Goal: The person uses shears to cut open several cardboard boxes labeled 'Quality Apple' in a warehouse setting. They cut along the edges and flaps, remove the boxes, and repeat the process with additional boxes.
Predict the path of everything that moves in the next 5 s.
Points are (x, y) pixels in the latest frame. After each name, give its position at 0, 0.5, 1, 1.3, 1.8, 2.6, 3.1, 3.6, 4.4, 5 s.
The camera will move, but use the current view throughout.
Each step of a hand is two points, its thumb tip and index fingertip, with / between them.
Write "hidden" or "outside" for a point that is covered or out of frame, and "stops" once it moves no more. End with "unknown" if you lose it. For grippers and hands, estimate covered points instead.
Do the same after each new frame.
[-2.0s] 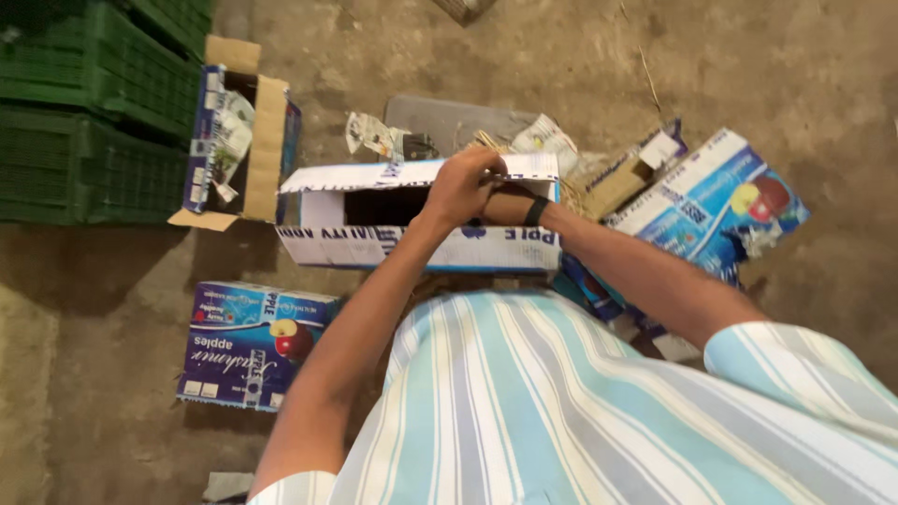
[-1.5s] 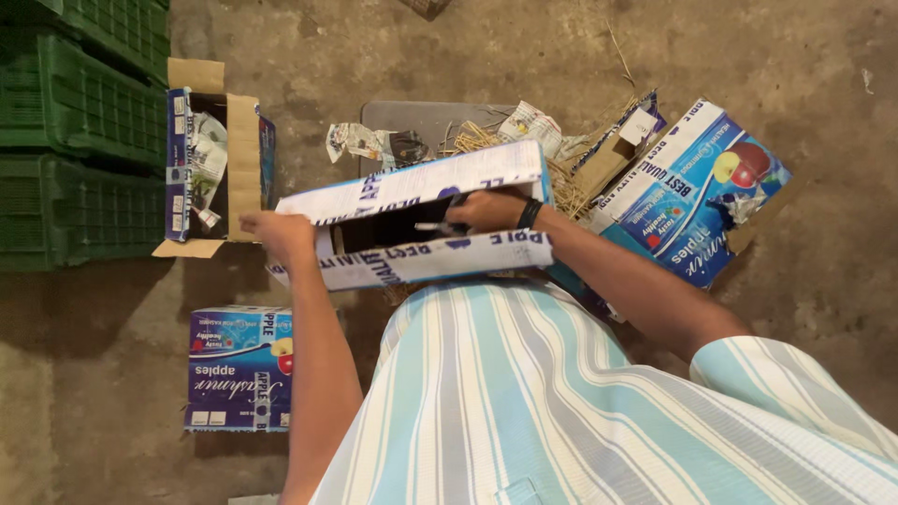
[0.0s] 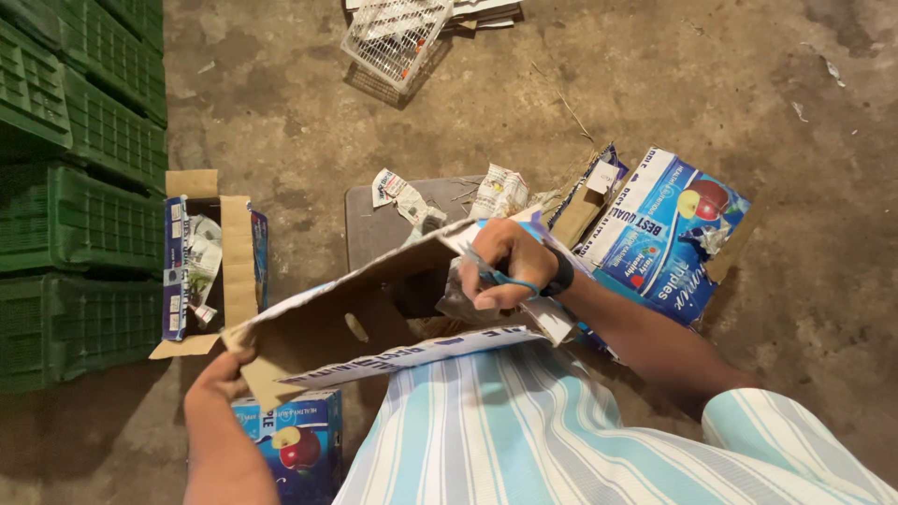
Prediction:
blue-handled scissors: (491, 274) (456, 340) (450, 395) (594, 316) hidden hidden hidden (547, 276) (425, 366) hidden
blue and white apple carton: (400, 309) (431, 313) (439, 349) (418, 373) (402, 390) (752, 182) (643, 242) (633, 215) stops
blue and white apple carton: (288, 449) (288, 449) (288, 449) (288, 449) (288, 449) (288, 449) (288, 449) (288, 449) (288, 449) (159, 495)
left hand: (259, 344)/(263, 342) (251, 259)/(248, 246) (489, 317)/(498, 312) (474, 357)/(482, 352) (432, 347)/(439, 339) (351, 319)/(348, 311) (360, 358)/(349, 351) (399, 440)/(388, 433) outside outside
right hand: (477, 308)/(487, 300) (454, 378)/(458, 370) (452, 437)/(440, 423) (573, 363)/(536, 296) (537, 351)/(518, 335) (823, 263)/(809, 253) (681, 298)/(688, 312) (535, 283)/(538, 264) (417, 377)/(425, 371) unknown

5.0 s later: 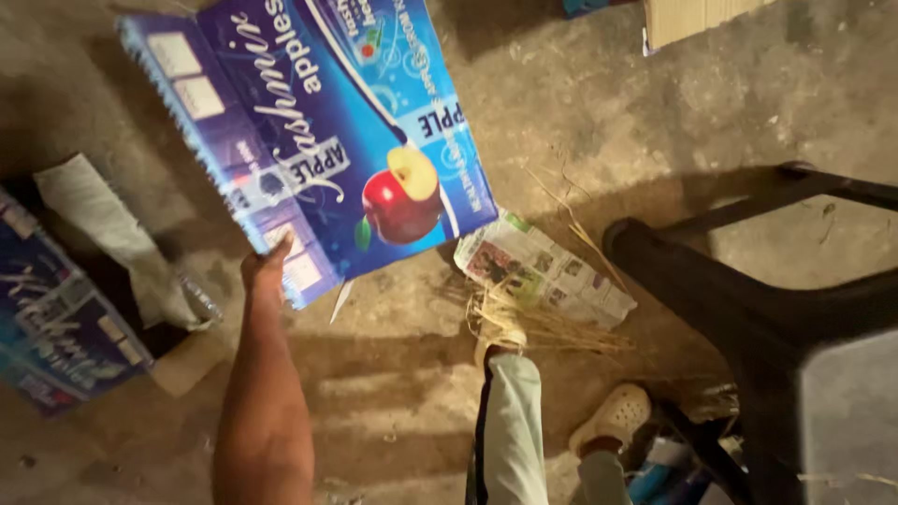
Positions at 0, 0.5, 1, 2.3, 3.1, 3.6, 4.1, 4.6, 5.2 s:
blue and white apple carton: (330, 133) (354, 250) (641, 376) outside outside outside outside outside outside
left hand: (294, 235)/(291, 251) (400, 306)/(395, 303) outside outside outside outside outside outside unknown

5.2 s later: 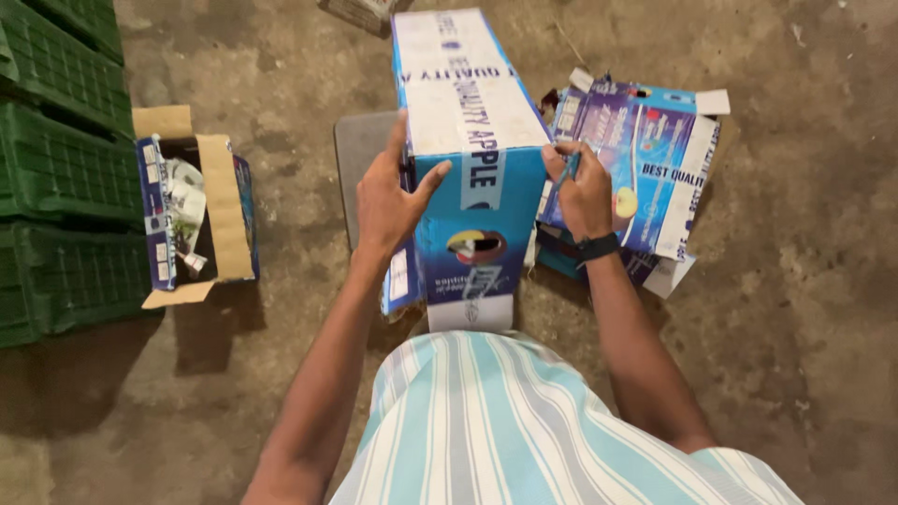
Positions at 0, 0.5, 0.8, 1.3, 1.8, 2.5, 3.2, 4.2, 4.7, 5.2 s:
blue-handled scissors: (571, 166) (553, 150) (537, 156) (460, 141) (446, 137) (428, 145) (436, 145) (425, 127) (436, 135) (549, 155)
blue and white apple carton: (467, 161) (448, 174) (443, 172) (454, 169) (465, 169) stops
left hand: (454, 169)/(408, 116) (436, 160)/(403, 137) (439, 158)/(408, 135) (475, 161)/(462, 153) (457, 138)/(444, 151) (436, 134)/(437, 155) (439, 142)/(437, 160) (414, 116)/(420, 128) (405, 127)/(435, 121) (432, 136)/(437, 135)
right hand: (547, 150)/(552, 152) (530, 179)/(561, 151) (538, 183)/(549, 146) (471, 177)/(466, 117) (461, 178)/(454, 107) (456, 187)/(436, 119) (448, 170)/(443, 123) (441, 177)/(451, 124) (433, 164)/(444, 136) (543, 170)/(546, 177)

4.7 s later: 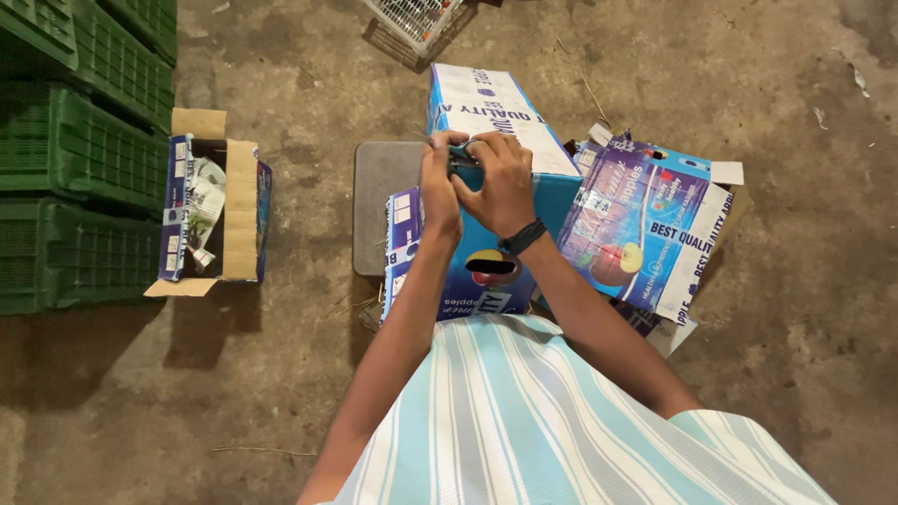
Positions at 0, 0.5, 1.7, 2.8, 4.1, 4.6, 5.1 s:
blue-handled scissors: (460, 153) (562, 182) (579, 188) (567, 187) (519, 201) (589, 165) (546, 175)
left hand: (433, 142)/(461, 141) (457, 153)/(461, 153) (448, 166)/(452, 160) (450, 173)/(454, 163) (441, 167)/(456, 163) (477, 181)/(472, 177) (468, 206)/(473, 191)
right hand: (454, 179)/(467, 155) (555, 194)/(557, 203) (579, 207)/(593, 203) (566, 202)/(591, 202) (520, 217)/(561, 216) (570, 163)/(575, 160) (527, 172)/(529, 178)

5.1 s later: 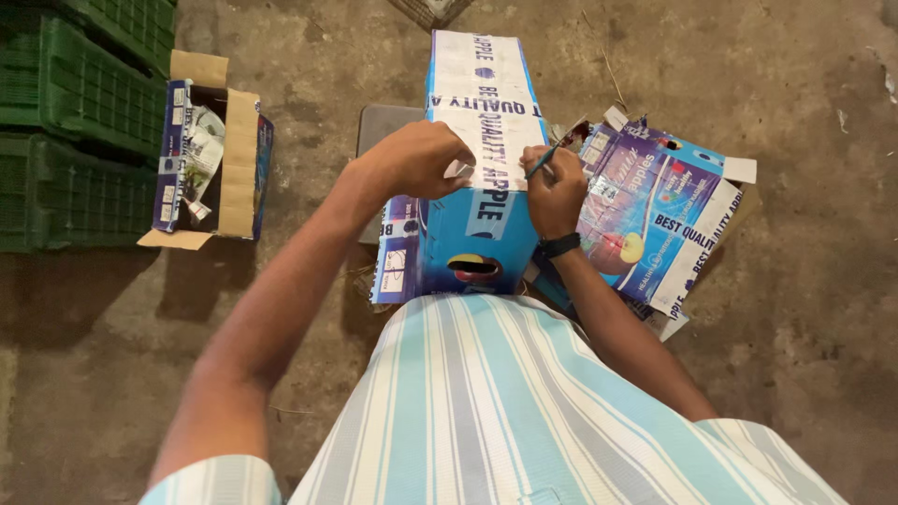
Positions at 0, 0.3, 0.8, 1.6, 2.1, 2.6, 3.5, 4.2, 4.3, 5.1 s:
blue-handled scissors: (547, 157) (543, 160) (545, 145) (508, 201) (505, 199) (500, 195) (522, 206) (524, 160) (522, 169) (513, 175)
left hand: (463, 183)/(469, 168) (453, 189)/(464, 178) (460, 183)/(469, 167) (466, 172)/(476, 149) (465, 168)/(475, 146) (464, 166)/(471, 150) (483, 201)/(490, 183) (479, 198)/(482, 187) (480, 200)/(483, 188) (500, 192)/(467, 150)
right hand: (528, 153)/(529, 160) (526, 154)/(527, 160) (526, 144)/(529, 158) (498, 189)/(503, 245) (499, 183)/(508, 245) (494, 173)/(508, 234) (510, 219)/(547, 256) (515, 193)/(538, 159) (523, 191)/(538, 162) (527, 177)/(533, 161)

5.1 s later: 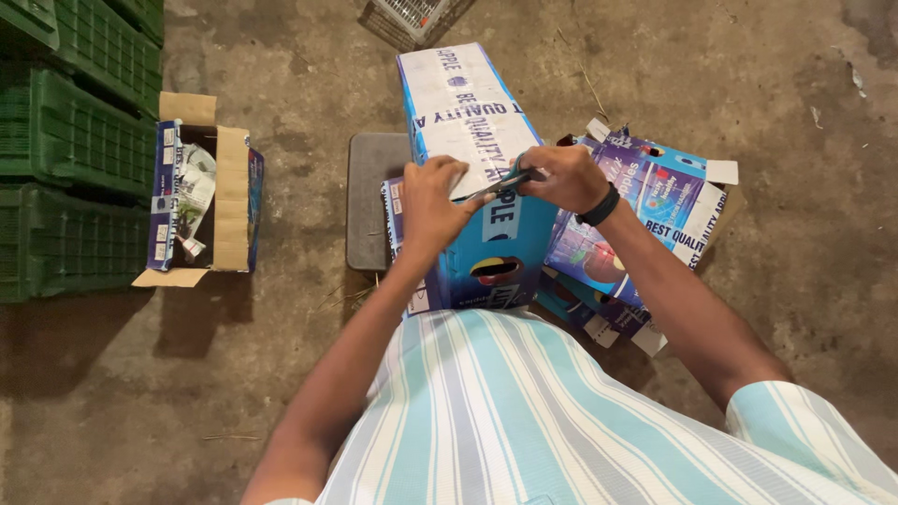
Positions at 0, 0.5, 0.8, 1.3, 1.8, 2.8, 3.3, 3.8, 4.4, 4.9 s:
blue-handled scissors: (502, 184) (507, 186) (505, 190) (538, 184) (505, 163) (497, 171) (496, 144) (498, 153) (479, 127) (474, 128)
left hand: (490, 201)/(456, 162) (467, 198)/(463, 176) (471, 186)/(464, 166) (456, 212)/(459, 193) (462, 224)/(464, 204) (465, 228)/(467, 211) (463, 231)/(466, 212) (432, 230)/(439, 209) (435, 229)/(443, 220) (441, 225)/(448, 218)
right hand: (516, 185)/(521, 169) (517, 188)/(525, 172) (519, 189)/(525, 175) (522, 195)/(530, 188) (496, 126)/(515, 183) (475, 158)/(504, 178) (477, 118)/(505, 156) (486, 132)/(510, 159) (467, 85)/(487, 138) (461, 89)/(481, 142)

